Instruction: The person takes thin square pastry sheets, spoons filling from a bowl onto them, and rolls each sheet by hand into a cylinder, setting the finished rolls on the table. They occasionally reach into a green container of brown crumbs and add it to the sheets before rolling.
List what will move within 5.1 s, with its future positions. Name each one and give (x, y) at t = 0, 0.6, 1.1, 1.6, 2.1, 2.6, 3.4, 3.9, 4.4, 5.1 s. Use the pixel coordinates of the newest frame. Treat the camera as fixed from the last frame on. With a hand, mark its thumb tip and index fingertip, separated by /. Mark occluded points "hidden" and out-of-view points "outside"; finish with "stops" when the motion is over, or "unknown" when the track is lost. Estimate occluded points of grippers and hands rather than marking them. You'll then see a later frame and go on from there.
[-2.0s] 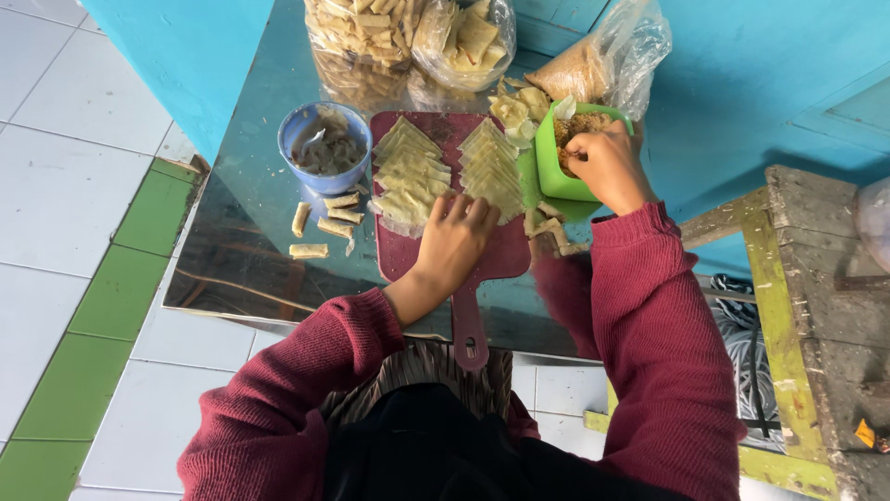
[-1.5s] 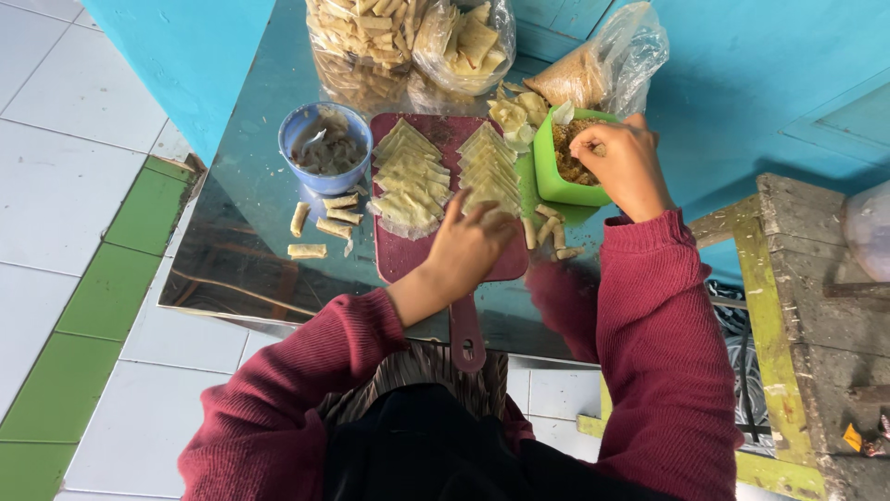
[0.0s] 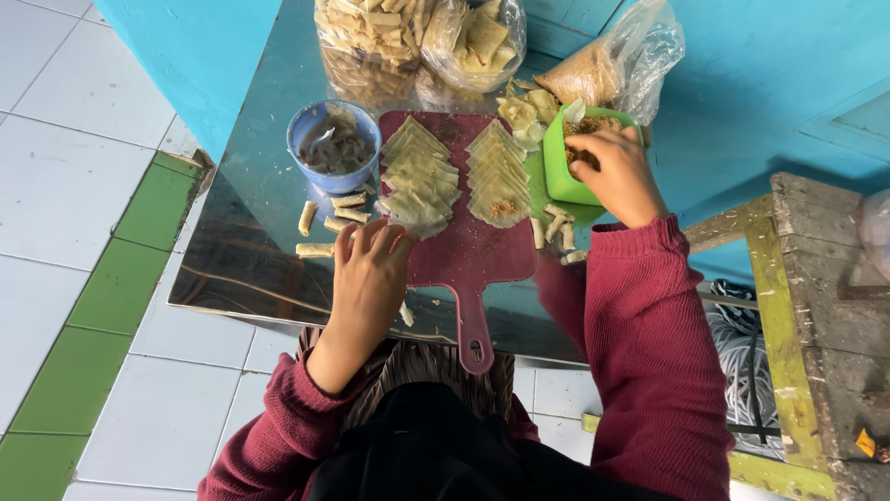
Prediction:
left hand: (399, 254)/(411, 234) (404, 258)/(416, 238) (380, 224)/(385, 207) (403, 218)/(394, 206) (406, 212)/(391, 214) (406, 214)/(393, 211) (407, 227)/(409, 217) (409, 231)/(411, 217) (412, 230)/(410, 219) (417, 228)/(411, 220)
right hand: (578, 160)/(574, 139) (584, 160)/(582, 155) (544, 153)/(543, 152) (431, 220)/(429, 210) (438, 228)/(428, 216) (435, 226)/(426, 215) (446, 230)/(456, 223) (447, 229)/(457, 222) (447, 228)/(458, 220) (432, 231)/(435, 219)

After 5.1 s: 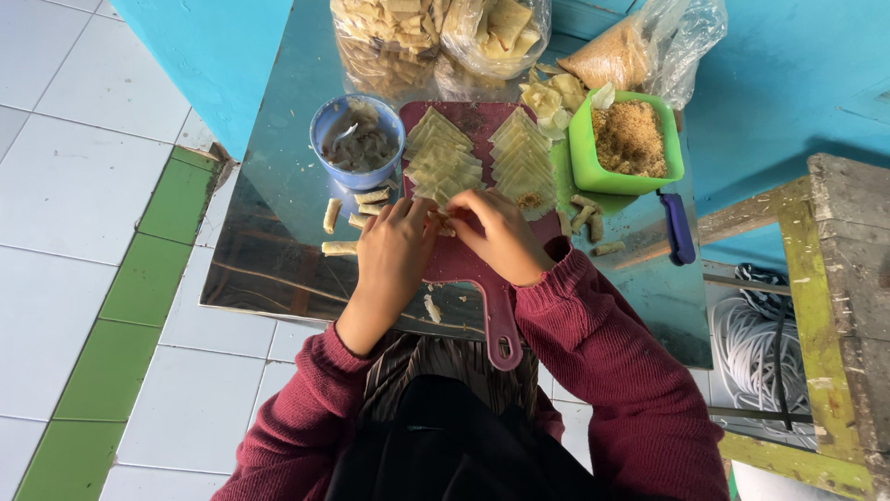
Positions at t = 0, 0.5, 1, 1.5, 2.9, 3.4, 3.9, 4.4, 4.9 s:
thin square pastry sheet: (445, 225) (439, 217) (441, 220) (439, 223) (437, 212) stops
left hand: (437, 220)/(431, 212) (434, 223)/(430, 210) (414, 235)/(435, 214) (414, 233)/(431, 213) (427, 212)/(426, 199) (427, 218)/(425, 208) (430, 212)/(424, 202) (418, 207)/(429, 193) (430, 202)/(424, 193)
right hand: (452, 222)/(455, 210) (450, 236)/(442, 218) (458, 230)/(444, 220) (453, 232)/(445, 223) (445, 211)/(446, 206) (443, 219)/(448, 210) (444, 209)/(446, 201) (447, 201)/(447, 195) (445, 202)/(449, 192)

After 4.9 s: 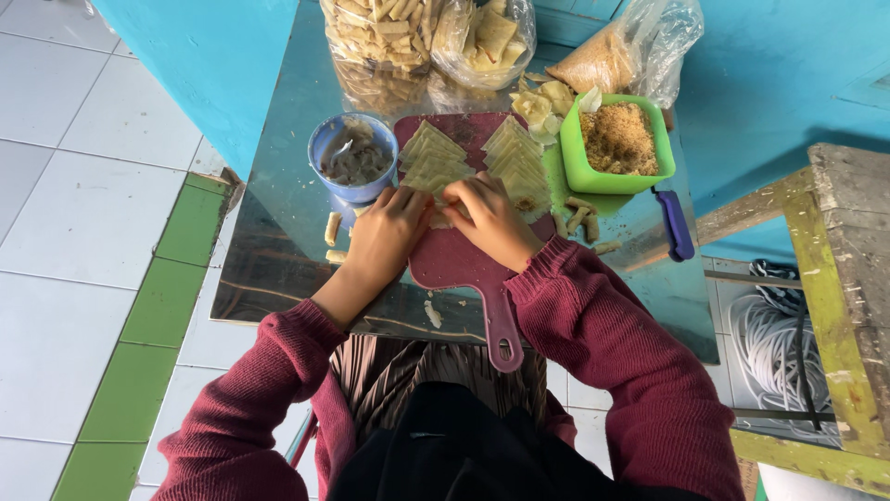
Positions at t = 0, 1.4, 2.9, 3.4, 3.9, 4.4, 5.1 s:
thin square pastry sheet: (439, 218) (433, 211) (380, 220) (372, 226) stops
left hand: (431, 212)/(425, 203) (428, 243)/(434, 213) (449, 266)/(443, 230) (445, 254)/(438, 219) (490, 221)/(492, 210) (494, 208)/(485, 196) (488, 202)/(481, 194)
right hand: (445, 212)/(449, 202) (443, 200)/(442, 189) (397, 217)/(394, 203) (488, 194)/(494, 191) (545, 205)/(554, 199) (540, 203)/(551, 201) (533, 202)/(541, 196)

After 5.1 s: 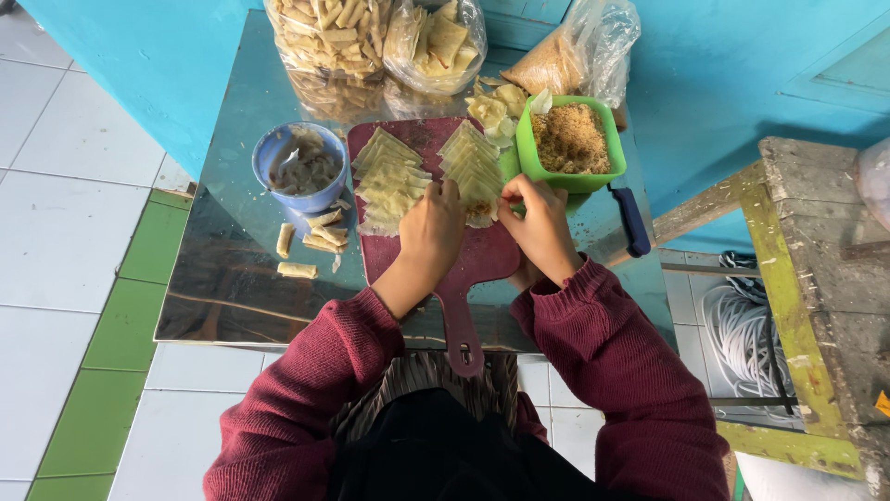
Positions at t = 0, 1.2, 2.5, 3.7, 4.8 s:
left hand: (456, 207)/(449, 198) (467, 202)/(457, 185) (475, 219)/(473, 208) (463, 205)/(458, 195) (471, 202)/(466, 196)
right hand: (500, 204)/(507, 198) (496, 204)/(503, 197) (495, 216)/(485, 208) (484, 213)/(483, 205) (481, 205)/(485, 198)

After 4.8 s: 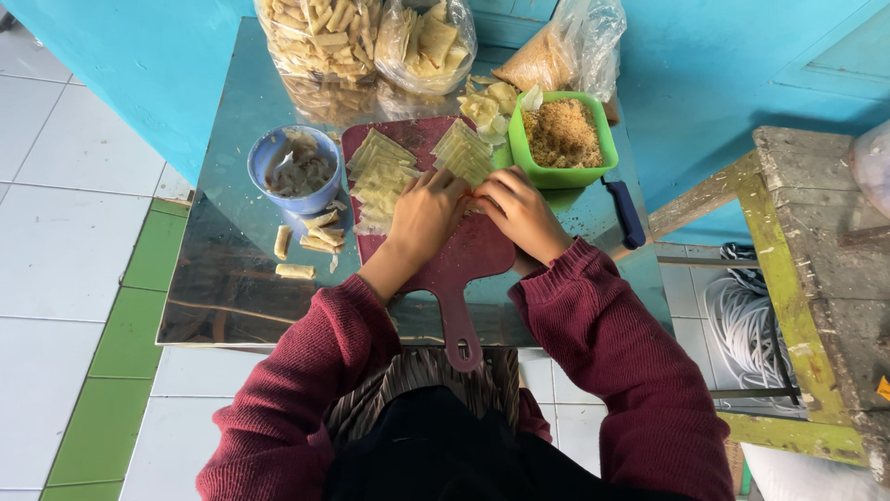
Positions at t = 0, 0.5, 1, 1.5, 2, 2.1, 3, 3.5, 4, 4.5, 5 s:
thin square pastry sheet: (473, 203) (474, 203) (474, 202) (468, 196) (488, 201) (490, 202) (524, 211) stops
left hand: (468, 200)/(463, 195) (463, 194)/(463, 191) (458, 192)/(462, 183) (451, 202)/(457, 180) (464, 208)/(466, 192) (465, 204)/(471, 182) (530, 228)/(515, 202) (473, 239)/(469, 207) (437, 211)/(442, 194) (452, 222)/(467, 206) (449, 218)/(461, 204)
right hand: (478, 203)/(482, 196) (482, 196)/(482, 192) (482, 192)/(481, 186) (486, 189)/(473, 167) (552, 148)/(548, 141) (571, 142)/(568, 132) (548, 147)/(548, 143) (551, 143)/(552, 142) (483, 173)/(484, 170) (484, 199)/(473, 190) (480, 195)/(483, 189)

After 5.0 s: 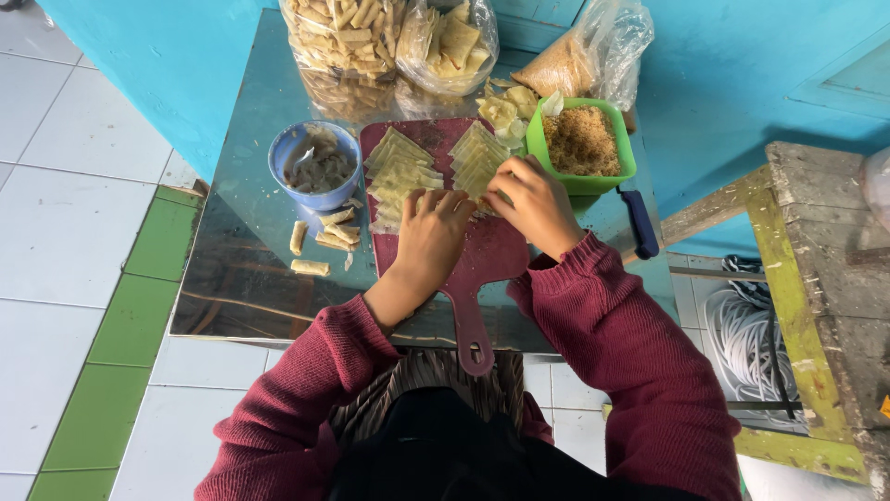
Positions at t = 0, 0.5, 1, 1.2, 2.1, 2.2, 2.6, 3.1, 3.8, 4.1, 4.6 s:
thin square pastry sheet: (389, 217) (389, 217) (389, 217) (389, 217) (389, 217) (389, 217) (400, 223) (401, 218) (405, 217) (413, 216) (419, 217)
left hand: (459, 219)/(471, 206) (438, 224)/(447, 206) (370, 237)/(368, 228) (386, 232)/(376, 221) (405, 227)/(380, 214) (403, 227)/(381, 214) (403, 227)/(387, 209) (406, 218)/(391, 207) (403, 217)/(389, 199) (415, 218)/(400, 208) (417, 226)/(412, 221)
right hand: (491, 197)/(495, 192) (557, 160)/(559, 153) (572, 137)/(573, 140) (519, 149)/(519, 150) (418, 220)/(414, 213) (419, 215)/(417, 210) (423, 219)/(425, 210) (422, 220)/(427, 212) (423, 220)/(423, 213) (444, 207)/(442, 204) (446, 214)/(451, 205)

